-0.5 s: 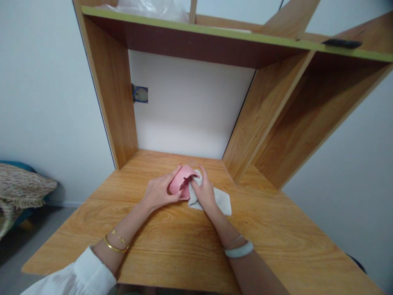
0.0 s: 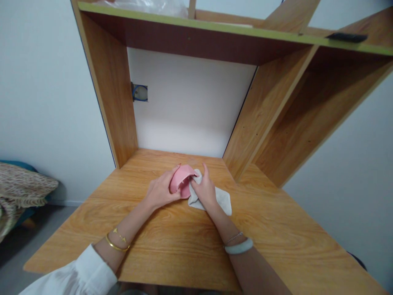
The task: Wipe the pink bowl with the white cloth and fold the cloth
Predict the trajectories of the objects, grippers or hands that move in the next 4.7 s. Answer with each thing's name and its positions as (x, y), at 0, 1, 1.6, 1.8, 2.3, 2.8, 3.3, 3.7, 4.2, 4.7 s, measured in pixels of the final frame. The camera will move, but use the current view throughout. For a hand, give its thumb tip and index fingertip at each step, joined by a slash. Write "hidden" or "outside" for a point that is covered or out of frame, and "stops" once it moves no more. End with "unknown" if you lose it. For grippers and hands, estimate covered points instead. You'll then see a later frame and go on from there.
pink bowl: (182, 181) (185, 178) (171, 173) (172, 175) (181, 174) (224, 173) (226, 179) stops
white cloth: (217, 200) (218, 200) (206, 198) (193, 207) (196, 206) (196, 206) (201, 205) (197, 203) (196, 193) (198, 181)
left hand: (181, 192)/(179, 167) (182, 186)/(178, 167) (162, 170)/(165, 180) (163, 171)/(164, 181) (173, 174)/(170, 169) (181, 185)/(183, 181) (193, 198)/(191, 196) (180, 185)/(179, 187) (170, 169)/(166, 173) (159, 180)/(164, 177)
right hand: (192, 179)/(203, 164) (195, 176)/(202, 165) (201, 183)/(204, 182) (192, 180)/(192, 183) (193, 173)/(188, 165) (235, 175)/(232, 170) (236, 177)/(235, 175) (207, 193)/(206, 189) (222, 196)/(218, 195) (234, 186)/(228, 184)

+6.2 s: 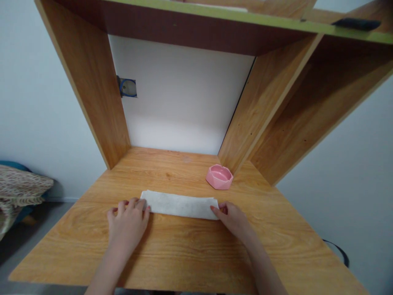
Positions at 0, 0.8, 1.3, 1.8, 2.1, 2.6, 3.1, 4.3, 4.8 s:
white cloth: (180, 206) (171, 201) (146, 201) (156, 203) (184, 201) (228, 197) stops
left hand: (147, 208)/(146, 204) (178, 227)/(182, 212) (148, 230)/(156, 221) (138, 222)/(144, 214) (138, 222)/(143, 213) (163, 203)/(166, 193) (172, 190)/(176, 182) stops
right hand: (214, 207)/(219, 214) (193, 186)/(198, 183) (148, 185)/(151, 185) (170, 205)/(176, 212) unknown

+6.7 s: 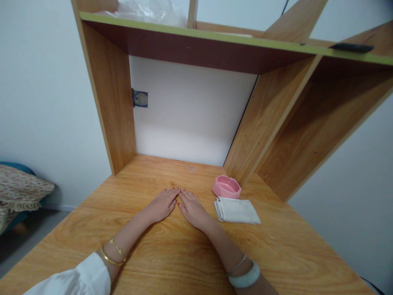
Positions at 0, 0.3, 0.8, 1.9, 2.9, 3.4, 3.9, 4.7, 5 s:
left hand: (176, 202)/(180, 192) (175, 202)/(180, 192) (175, 202)/(180, 192) (176, 202)/(180, 192) (175, 202)/(180, 192) (175, 202)/(180, 192) (176, 201)/(181, 190) (172, 194)/(178, 191) (173, 194)/(178, 193)

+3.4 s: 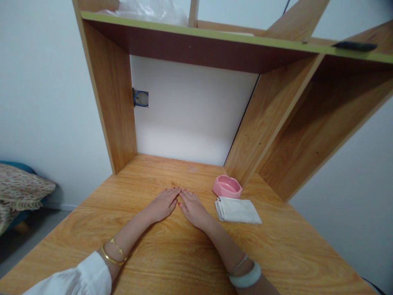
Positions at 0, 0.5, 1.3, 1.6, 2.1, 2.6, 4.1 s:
pink bowl: (227, 188) (227, 188) (225, 187) (224, 186) (180, 193) (154, 178) (149, 175)
white cloth: (238, 211) (238, 211) (238, 211) (238, 211) hidden hidden (222, 210)
left hand: (176, 202)/(180, 191) (177, 200)/(181, 190) (173, 193)/(178, 191) (174, 194)/(179, 192) (175, 186)/(175, 186) (146, 175)/(149, 183) (157, 178)/(162, 172)
right hand: (179, 204)/(178, 192) (181, 200)/(177, 190) (237, 189)/(237, 190) (236, 189)/(234, 189) (193, 190)/(187, 185) (182, 192)/(184, 184) (239, 217)/(231, 210)

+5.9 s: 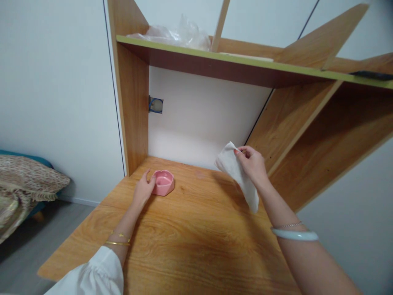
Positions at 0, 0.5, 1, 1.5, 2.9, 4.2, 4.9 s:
pink bowl: (163, 183) (163, 182) (181, 195) (187, 200) (193, 194) (189, 199) (187, 196)
white cloth: (239, 173) (226, 193) (230, 215) (224, 212) (225, 217) stops
left hand: (154, 176)/(150, 172) (157, 181)/(157, 187) (172, 190)/(175, 191) (181, 196)/(182, 186) (193, 205)/(185, 179) (188, 202)/(183, 178) (182, 203)/(183, 180)
right hand: (236, 151)/(235, 153) (231, 162)/(231, 164) (195, 181)/(195, 184) (196, 199)/(202, 186) (203, 196)/(202, 189) (201, 198)/(205, 184) (197, 199)/(203, 184)

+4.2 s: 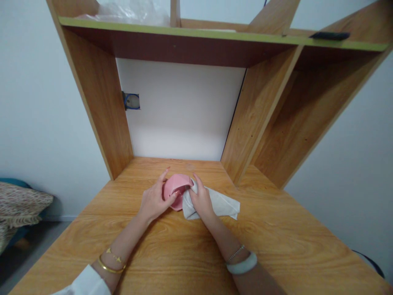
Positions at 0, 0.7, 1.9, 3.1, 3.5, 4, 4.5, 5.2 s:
pink bowl: (177, 191) (176, 189) (181, 182) (177, 193) (184, 179) (179, 181) (179, 195) (163, 181)
white cloth: (216, 203) (216, 204) (215, 204) (217, 204) (216, 204) (214, 205) (219, 206) (204, 202)
left hand: (175, 194)/(168, 171) (170, 196)/(168, 173) (178, 195)/(171, 172) (175, 200)/(176, 175) (180, 195)/(170, 170) (176, 195)/(170, 173) (174, 199)/(175, 178) (151, 178)/(157, 186)
right hand: (190, 188)/(193, 174) (187, 190)/(192, 174) (190, 185)/(195, 173) (189, 191)/(194, 171) (193, 184)/(192, 175) (187, 186)/(190, 175) (191, 188)/(197, 169) (207, 189)/(204, 189)

